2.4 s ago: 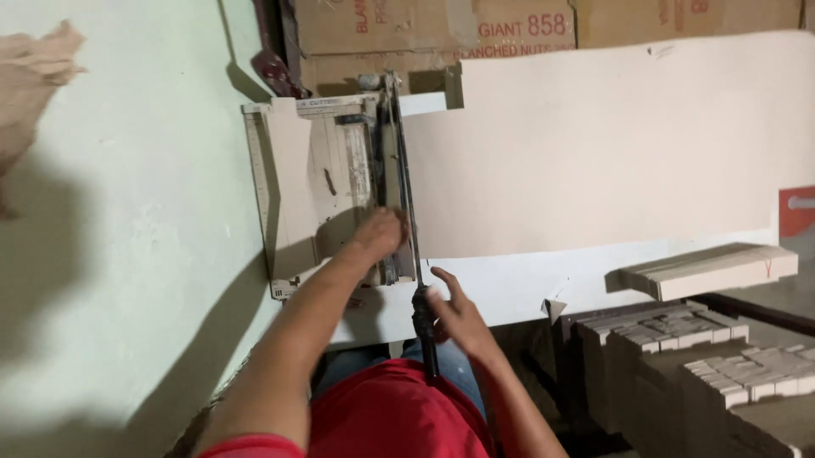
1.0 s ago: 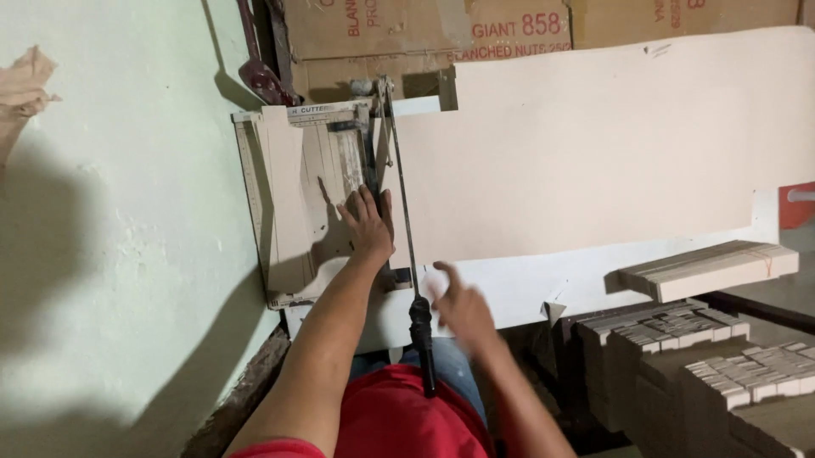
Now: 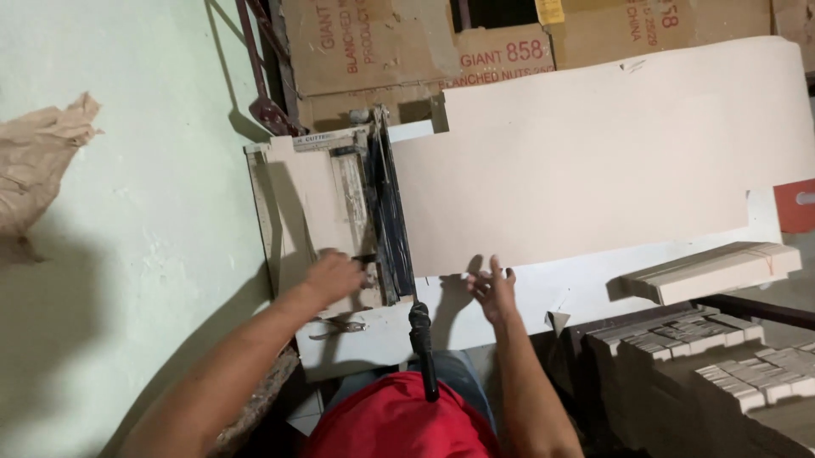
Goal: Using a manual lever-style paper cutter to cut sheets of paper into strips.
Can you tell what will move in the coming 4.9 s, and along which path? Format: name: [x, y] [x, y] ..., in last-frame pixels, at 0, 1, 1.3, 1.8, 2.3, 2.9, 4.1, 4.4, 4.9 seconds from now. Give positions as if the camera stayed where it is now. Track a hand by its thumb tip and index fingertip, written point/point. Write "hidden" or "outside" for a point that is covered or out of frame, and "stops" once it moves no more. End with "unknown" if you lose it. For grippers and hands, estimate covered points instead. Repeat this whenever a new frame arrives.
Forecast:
paper cutter lever with black handle: [411, 274] [409, 266] [404, 246] [410, 267] stops
long beige paper sheet: [573, 193] [555, 192] [555, 192] [555, 192] [552, 199] [546, 188] [546, 188] [552, 197] [551, 206]
narrow beige paper strip: [326, 223] [288, 208] [288, 208] [288, 208] hidden hidden hidden hidden hidden
narrow beige paper strip: hidden hidden [387, 199] [359, 223] [294, 210] [289, 205] hidden hidden hidden
left hand: [355, 277]/[352, 284] [391, 256]/[372, 214] [390, 254]/[381, 205] [391, 274]/[383, 275] [335, 255]/[334, 246] [393, 262]/[376, 212] [345, 265]/[336, 266] [344, 273]/[345, 264] [393, 254]/[387, 229]
right hand: [494, 255]/[505, 268] [402, 315]/[423, 284] [417, 328]/[422, 295] [472, 273]/[478, 274] [483, 267]/[484, 276] [413, 307]/[428, 279] [488, 264]/[492, 271] [501, 273]/[502, 280] [506, 284]/[509, 293]

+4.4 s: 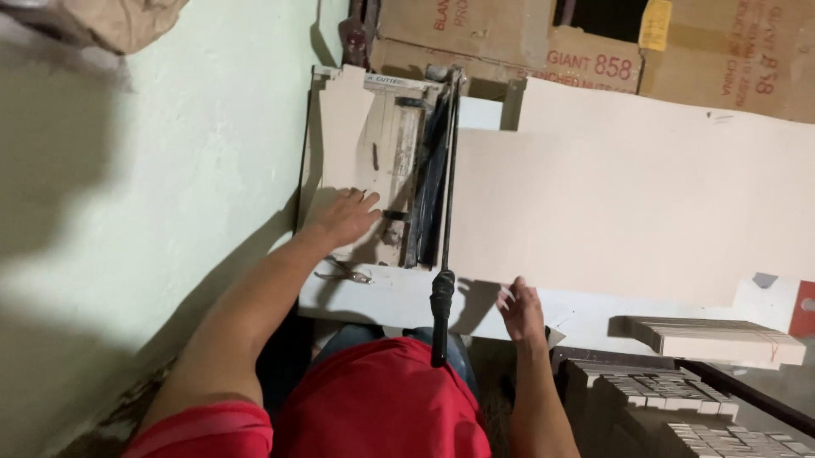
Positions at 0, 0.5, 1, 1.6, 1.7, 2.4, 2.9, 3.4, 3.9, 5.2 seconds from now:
paper cutter lever with black handle: [447, 235] [447, 235] [447, 235] [447, 235] [447, 235] [432, 221] [447, 232] stops
long beige paper sheet: [599, 216] [593, 225] [575, 224] [579, 195] [592, 206] stops
narrow beige paper strip: hidden hidden hidden hidden hidden [438, 172] [438, 172] [395, 178] [343, 147] [346, 141]
left hand: [368, 224]/[372, 216] [427, 220]/[427, 195] [406, 230]/[407, 205] [423, 233]/[427, 184] [423, 232]/[425, 183] [420, 231]/[427, 181] [428, 233]/[434, 198] [397, 259]/[401, 253] [374, 208]/[362, 169] [356, 207]/[332, 160]
right hand: [518, 274]/[516, 281] [519, 286]/[519, 295] [495, 282]/[489, 288] [483, 254]/[477, 264] [471, 259]/[470, 265] [422, 299]/[438, 269] [412, 304]/[444, 263] [477, 278]/[495, 274] [462, 294]/[505, 276] [459, 298]/[504, 274]

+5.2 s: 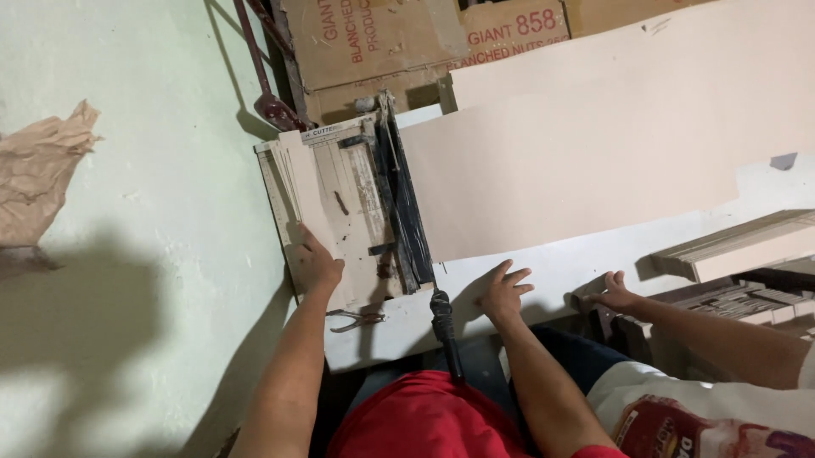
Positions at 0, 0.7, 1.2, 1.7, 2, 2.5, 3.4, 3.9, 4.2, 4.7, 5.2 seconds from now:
long beige paper sheet: [567, 168] [568, 177] [549, 187] [543, 179] [551, 179] [551, 179] [551, 179] [555, 189] [536, 186] [531, 177] [541, 184]
narrow beige paper strip: hidden hidden hidden hidden hidden [403, 202] [306, 217] [295, 207] [299, 209] [304, 215] [304, 215]
left hand: [340, 260]/[299, 227] [397, 266]/[388, 227] [396, 278]/[390, 240] [418, 256]/[397, 214] [410, 255]/[395, 211] [406, 256]/[395, 211] [351, 260]/[353, 253] [336, 251]/[298, 219] [338, 253]/[311, 215] [416, 251]/[397, 205] [403, 232]/[397, 206]
right hand: [476, 304]/[510, 264] [505, 246]/[508, 256] [475, 257]/[472, 265] [474, 255]/[470, 267] [464, 267]/[466, 282] [438, 327]/[442, 287] [486, 278]/[492, 281] [520, 250]/[524, 260] [490, 257]/[494, 265] [487, 247]/[487, 259] [404, 328]/[437, 294]

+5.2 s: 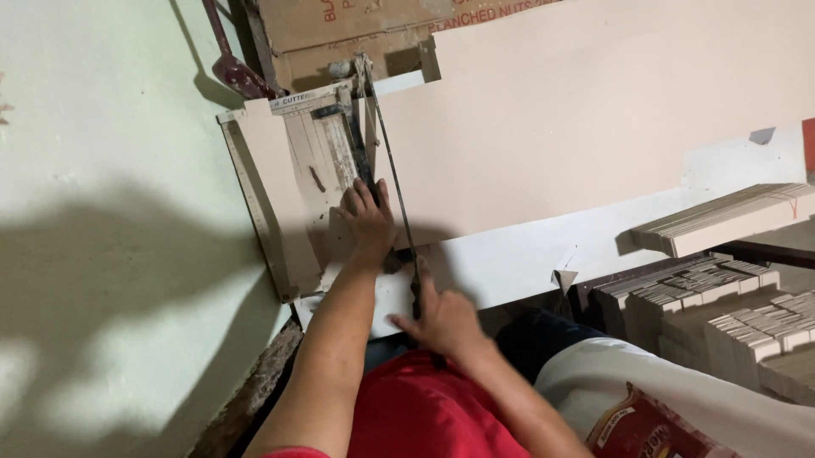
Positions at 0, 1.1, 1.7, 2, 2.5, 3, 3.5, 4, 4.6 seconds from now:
paper cutter lever with black handle: [406, 226] [406, 230] [408, 230] [408, 230] [408, 230] [408, 230] [408, 230] [405, 222] [402, 209]
long beige paper sheet: [526, 155] [526, 155] [526, 155] [542, 155] [549, 186] [522, 165] [522, 156] stops
narrow beige paper strip: hidden [381, 178] [284, 187] stops
left hand: [387, 206]/[380, 178] [408, 229]/[402, 235] [325, 251]/[322, 230] [346, 251]/[330, 230] [366, 285]/[359, 272] [380, 268]/[374, 251] [399, 236]/[381, 183] [393, 223]/[377, 182] [396, 233]/[380, 183]
right hand: [390, 308]/[424, 271] [409, 282]/[425, 259] [492, 233]/[501, 237] [504, 211]/[508, 222] [521, 236]/[525, 253] [475, 233]/[477, 240] [474, 224]/[473, 236] [396, 299]/[423, 257] [413, 289]/[427, 257]

